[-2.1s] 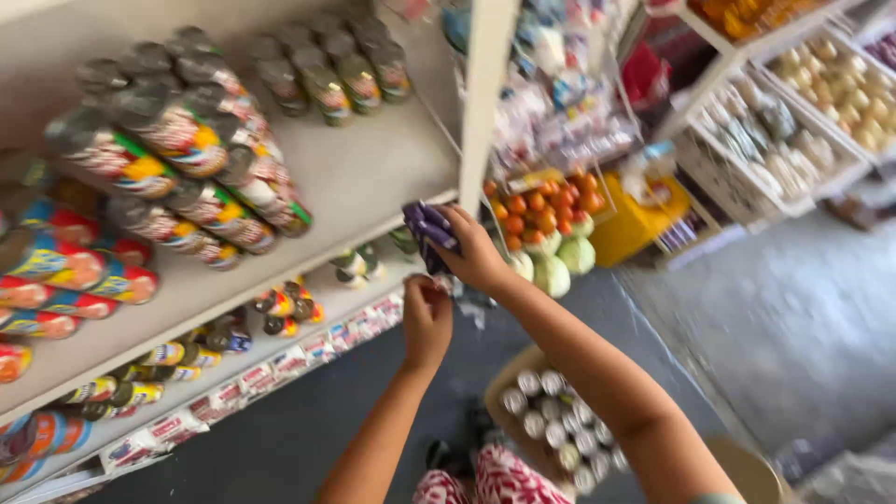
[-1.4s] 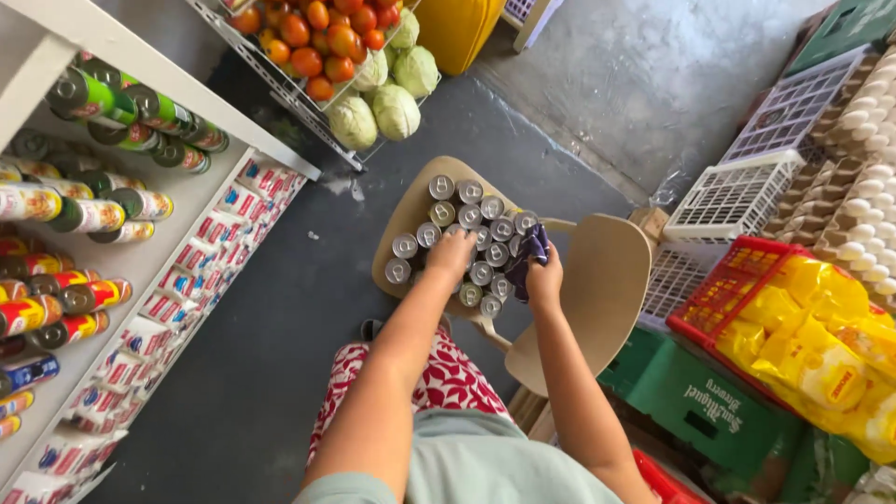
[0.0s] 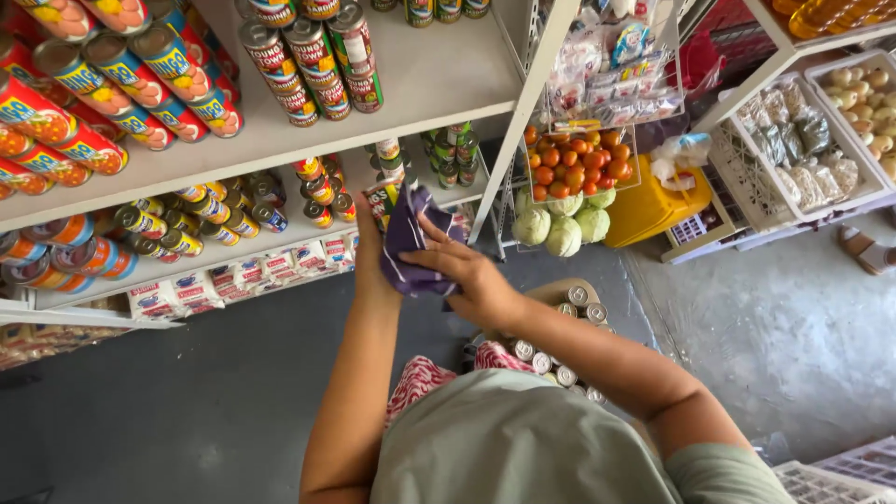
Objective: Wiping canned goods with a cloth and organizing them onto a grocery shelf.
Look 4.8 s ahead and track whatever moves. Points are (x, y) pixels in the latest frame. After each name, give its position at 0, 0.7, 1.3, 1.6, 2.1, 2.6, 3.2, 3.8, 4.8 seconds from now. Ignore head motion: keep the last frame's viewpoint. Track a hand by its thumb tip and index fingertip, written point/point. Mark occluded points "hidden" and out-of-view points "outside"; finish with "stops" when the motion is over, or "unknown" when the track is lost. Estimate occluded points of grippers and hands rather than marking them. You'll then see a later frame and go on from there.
purple striped cloth: (420, 245) (458, 226) (471, 255) (481, 248) (462, 225) (460, 198) (457, 247) (467, 219) (482, 231)
green Young's Town sardine can: (384, 206) (443, 241) (409, 199) (416, 209) (421, 206) (449, 242) (423, 215) hidden (444, 229)
left hand: (355, 198)/(392, 208) (417, 208)/(445, 205) (449, 190)/(399, 185) (448, 198)/(399, 198) (390, 190)/(437, 193) (408, 196)/(447, 195) (387, 198)/(429, 201) (413, 195)/(452, 212) (477, 243)/(447, 202)
right hand: (417, 282)/(403, 256) (465, 252)/(450, 212) (474, 238)/(472, 234) (481, 232)/(484, 229) (465, 248)/(446, 218) (453, 235)/(446, 180) (451, 303)/(436, 262) (459, 265)/(442, 230) (485, 268)/(469, 239)

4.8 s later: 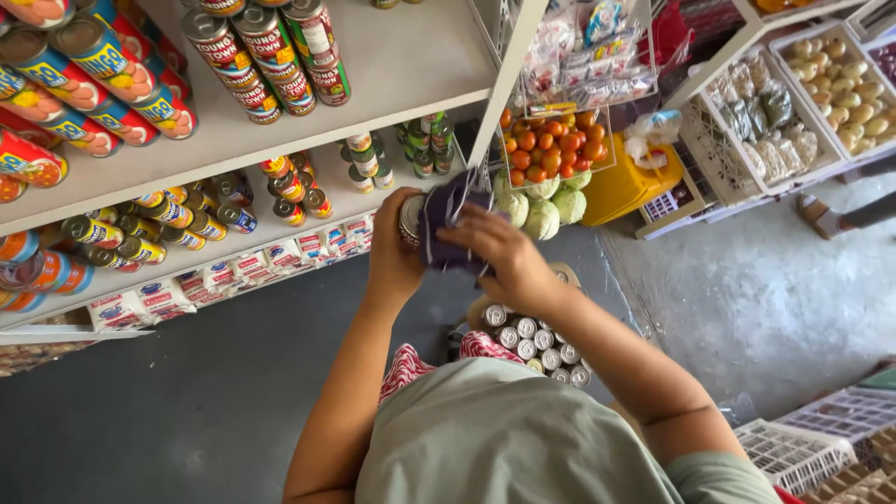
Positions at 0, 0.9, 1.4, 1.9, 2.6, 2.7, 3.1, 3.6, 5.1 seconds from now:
purple striped cloth: (455, 224) (451, 230) (465, 211) (439, 237) (460, 202) (458, 186) (437, 90) (419, 41) (545, 249)
green Young's Town sardine can: (416, 221) (427, 214) (429, 218) (409, 206) (422, 152) (418, 135) (401, 47) outside hidden
left hand: (452, 235)/(419, 192) (446, 236)/(436, 201) (452, 217)/(412, 195) (388, 182)/(390, 185) (453, 190)/(406, 141) (453, 178)/(402, 128) (427, 79)/(385, 48) (399, 38)/(360, 9) (475, 335)/(479, 310)
right hand: (459, 262)/(441, 232) (469, 267)/(438, 233) (465, 211)/(465, 200) (435, 236)/(438, 208) (438, 182)/(445, 177) (434, 173)/(447, 163) (413, 81)/(430, 68) (399, 34)/(422, 25) (544, 240)/(555, 226)

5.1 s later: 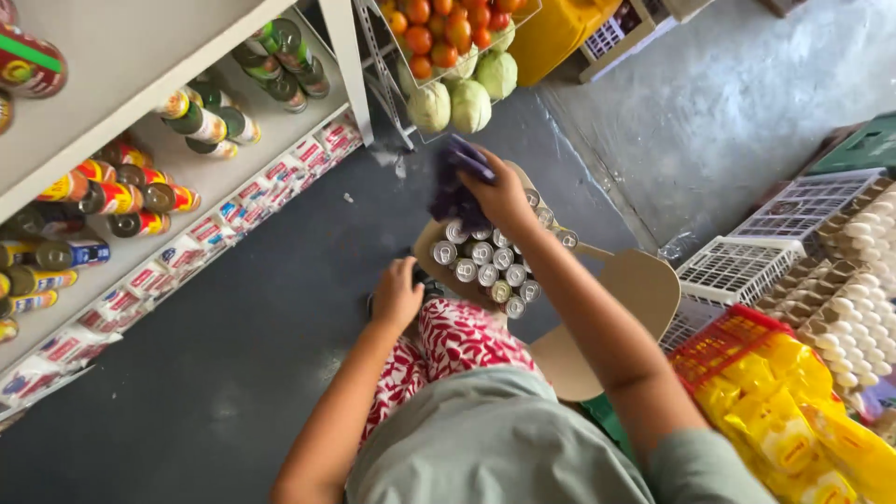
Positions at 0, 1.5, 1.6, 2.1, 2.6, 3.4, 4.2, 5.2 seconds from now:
purple striped cloth: (459, 182) (158, 349) (182, 368) (183, 289) (149, 321) (140, 317) (156, 305) (165, 317)
green Young's Town sardine can: (416, 273) hidden (131, 300) (213, 291) (141, 319) hidden (200, 308) (172, 296)
left hand: (419, 286)/(414, 259) (125, 309)/(165, 270) (68, 320)/(142, 273) (118, 275)/(185, 245) (46, 296)/(130, 290) (57, 307)/(134, 271) (74, 307)/(134, 264) (122, 302)/(180, 261)
right hand: (453, 173)/(464, 146) (208, 386)/(127, 377) (236, 422)/(188, 395) (217, 322)/(150, 293) (215, 362)/(133, 342) (198, 358)/(110, 338) (185, 344)/(119, 302) (210, 367)/(127, 346)

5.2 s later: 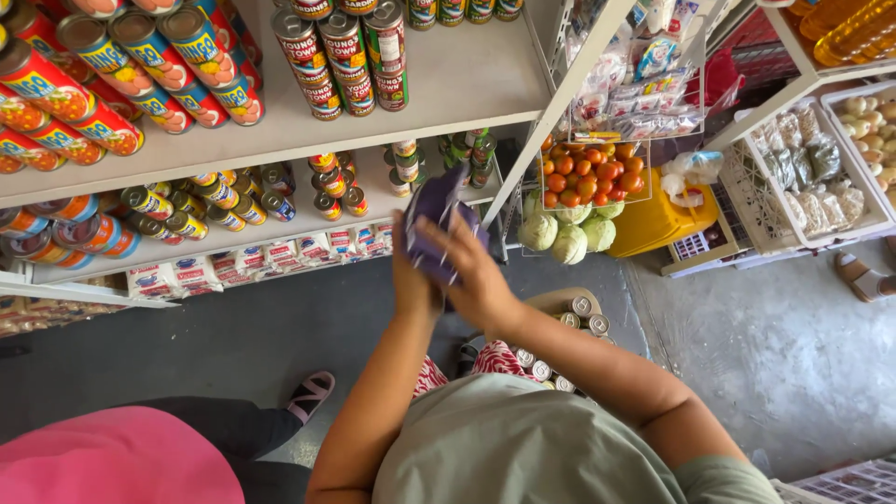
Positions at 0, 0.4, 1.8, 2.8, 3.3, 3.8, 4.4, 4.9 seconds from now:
purple striped cloth: (438, 227) (432, 261) (455, 247) (434, 233) (490, 209) (448, 196) (490, 209) (518, 80)
green Young's Town sardine can: (401, 235) (393, 230) hidden hidden (434, 222) (445, 192) (455, 165) (501, 48)
left hand: (392, 219)/(429, 214) (366, 222)/(412, 220) (462, 269)/(436, 238) (422, 203)/(422, 204) (473, 232)/(426, 206) (451, 217)/(429, 196) (479, 176)/(440, 153) (513, 71)/(482, 34)
right hand: (430, 272)/(418, 230) (438, 315)/(409, 282) (457, 270)/(443, 244) (422, 271)/(412, 231) (499, 205)/(503, 195) (458, 226)/(437, 192) (465, 205)/(487, 170) (504, 72)/(526, 65)

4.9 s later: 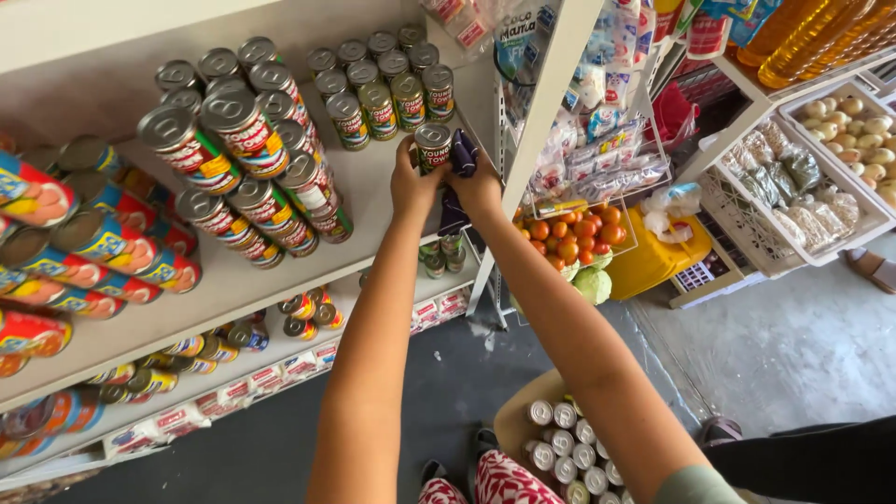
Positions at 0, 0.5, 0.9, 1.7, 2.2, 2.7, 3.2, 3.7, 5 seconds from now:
purple striped cloth: (458, 171) (463, 161) (462, 164) (488, 291) (624, 446) (591, 437) (488, 349) (392, 351) (391, 379)
green Young's Town sardine can: (433, 147) (443, 120) stops
green Young's Town sardine can: hidden hidden hidden hidden (521, 392) (521, 395) (455, 326) (356, 281) (358, 333)
left hand: (451, 164)/(413, 134) (459, 141)/(425, 116) (460, 140)/(427, 111) (450, 276)/(448, 255) (500, 405)/(516, 377) (526, 411)/(525, 381) (432, 303)/(449, 295) (302, 287)/(353, 261) (313, 313)/(400, 332)
right hand: (442, 168)/(463, 155) (455, 145)/(472, 144) (459, 154)/(471, 141) (469, 290)/(484, 250) (627, 431)/(640, 430) (585, 422)/(602, 415) (476, 334)/(487, 309) (391, 391)/(362, 360) (407, 418)/(357, 405)

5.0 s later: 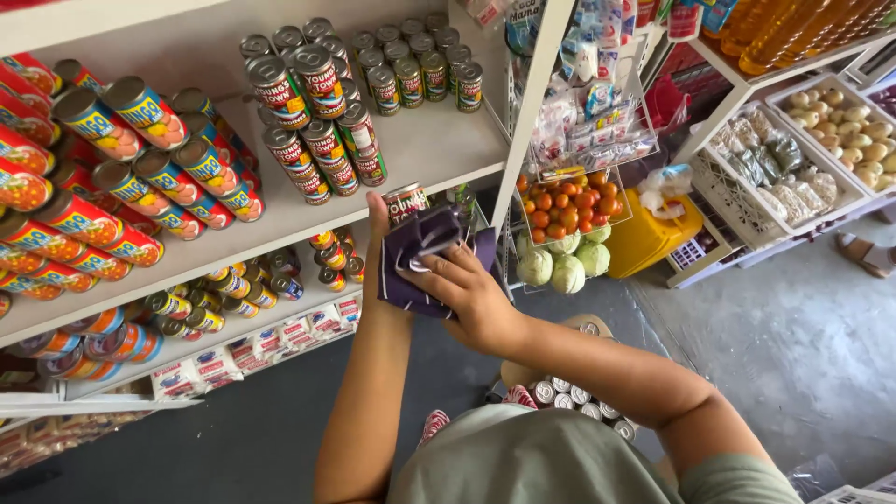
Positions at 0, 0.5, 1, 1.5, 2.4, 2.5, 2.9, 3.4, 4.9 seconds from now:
purple striped cloth: (427, 259) (423, 207) (439, 264) (457, 238) (420, 196) (429, 218) (446, 256) (437, 239) (476, 261)
green Young's Town sardine can: (406, 209) (414, 247) (382, 216) (403, 219) (416, 252) (406, 242) (406, 237) (408, 253) (419, 241)
left hand: (370, 198)/(436, 218) (370, 204)/(402, 197) (396, 202)/(349, 182) (436, 222)/(376, 185) (360, 202)/(416, 204) (360, 200)/(401, 205) (367, 218)/(384, 208) (358, 218)/(405, 215) (461, 248)/(402, 220)
right hand: (438, 297)/(402, 272) (425, 239)/(409, 203) (446, 250)/(445, 229) (466, 226)/(461, 225) (432, 240)/(409, 198) (439, 256)/(424, 215) (451, 248)/(448, 218) (434, 269)/(426, 235) (473, 251)/(475, 229)

